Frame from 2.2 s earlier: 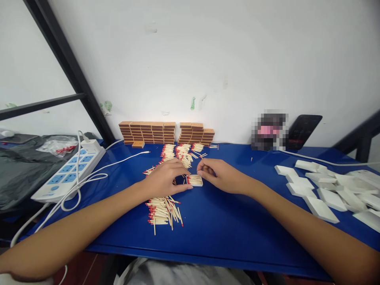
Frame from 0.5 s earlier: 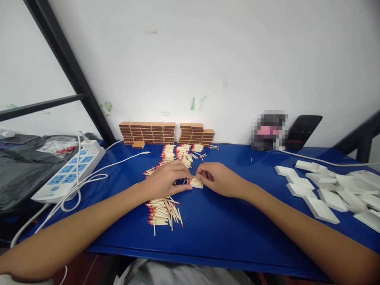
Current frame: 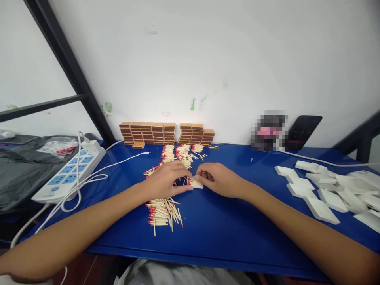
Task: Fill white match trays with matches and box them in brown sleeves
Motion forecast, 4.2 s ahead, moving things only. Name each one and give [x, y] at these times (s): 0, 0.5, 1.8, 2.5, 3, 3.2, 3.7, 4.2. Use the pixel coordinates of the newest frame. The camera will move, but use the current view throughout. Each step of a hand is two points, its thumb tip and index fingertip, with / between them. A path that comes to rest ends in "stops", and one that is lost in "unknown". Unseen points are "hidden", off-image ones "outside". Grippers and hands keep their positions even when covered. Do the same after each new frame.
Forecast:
white match tray: [195, 183] [194, 181] [188, 162] [187, 164] hidden hidden hidden hidden
brown matchbox sleeve: [209, 131] [208, 131] [202, 157] [196, 161] [192, 168] [189, 165] [141, 134] [147, 147]
left hand: [193, 190]/[194, 179] [193, 190]/[192, 178] [188, 170]/[183, 160] [190, 175]/[188, 159] [194, 183]/[191, 164] [188, 172]/[187, 159] [139, 136]/[138, 132] [148, 148]/[147, 147]
right hand: [197, 178]/[199, 181] [213, 129]/[217, 136] [205, 151]/[208, 161] [200, 158]/[202, 158] [195, 167]/[184, 166] [196, 167]/[189, 159] [197, 167]/[193, 164] [195, 171]/[191, 172]

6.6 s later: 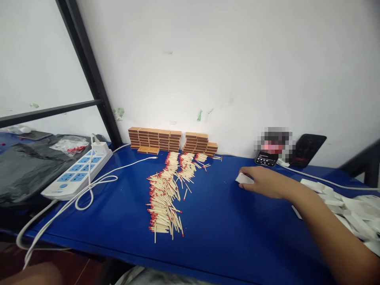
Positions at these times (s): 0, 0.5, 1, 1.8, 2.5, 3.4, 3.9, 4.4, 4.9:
white match tray: [244, 179] [243, 179] [221, 183] [191, 174] [194, 180] [196, 183] stops
red-tipped match: hidden hidden hidden hidden [216, 171] [215, 174] [211, 174] [202, 181] hidden
right hand: [242, 185]/[243, 183] [241, 185]/[240, 182] [218, 183]/[215, 183] [219, 156]/[220, 156] [219, 169]/[221, 172] [218, 173]/[220, 175] [215, 172]/[216, 175] [209, 178]/[210, 181] [215, 167]/[215, 170]

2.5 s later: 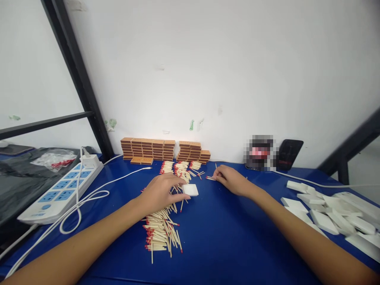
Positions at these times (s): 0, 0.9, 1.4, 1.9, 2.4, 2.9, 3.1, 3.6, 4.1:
red-tipped match: [211, 179] [210, 181] [206, 182] [198, 190] hidden hidden hidden hidden hidden
red-tipped match: hidden hidden hidden hidden hidden [205, 178] [204, 179] [195, 191] hidden
right hand: [214, 176]/[215, 179] [213, 181]/[214, 182] [210, 180]/[211, 183] [205, 186]/[206, 189] [209, 175]/[210, 177] [205, 177]/[205, 180] [206, 178]/[207, 182] [200, 189]/[198, 193] [208, 176]/[206, 177]

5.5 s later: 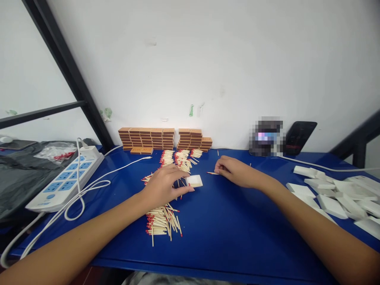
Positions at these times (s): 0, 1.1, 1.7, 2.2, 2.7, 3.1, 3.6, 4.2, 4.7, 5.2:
red-tipped match: [213, 173] [212, 173] [195, 184] hidden hidden hidden hidden hidden hidden hidden
red-tipped match: [218, 153] [218, 153] [218, 153] [218, 153] [216, 153] [218, 150] [198, 159] [196, 161] [192, 170] hidden
right hand: [216, 170]/[218, 173] [216, 171]/[218, 175] [201, 180]/[201, 184] [223, 154]/[224, 155] [220, 154]/[223, 155] [220, 151]/[223, 157] [201, 158]/[203, 161] [199, 160]/[201, 162] [199, 169]/[202, 173] [194, 164]/[196, 168]

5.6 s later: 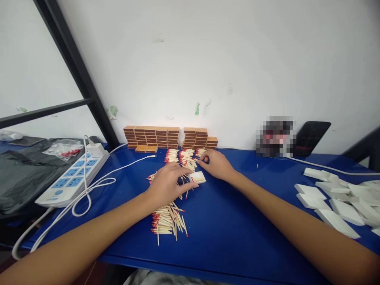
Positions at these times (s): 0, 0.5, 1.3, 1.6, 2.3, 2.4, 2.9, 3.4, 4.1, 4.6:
red-tipped match: [198, 161] [204, 163] [203, 166] [203, 167] [192, 170] hidden hidden hidden hidden hidden
red-tipped match: hidden hidden hidden hidden hidden hidden [197, 165] [202, 164] [201, 163] [194, 172]
right hand: [199, 161]/[201, 162] [209, 161]/[210, 164] [208, 165]/[209, 167] [208, 166]/[209, 168] [198, 168]/[198, 171] [204, 160]/[205, 162] [197, 166]/[199, 166] [209, 166]/[208, 168] [207, 162]/[209, 164] [200, 172]/[199, 174]

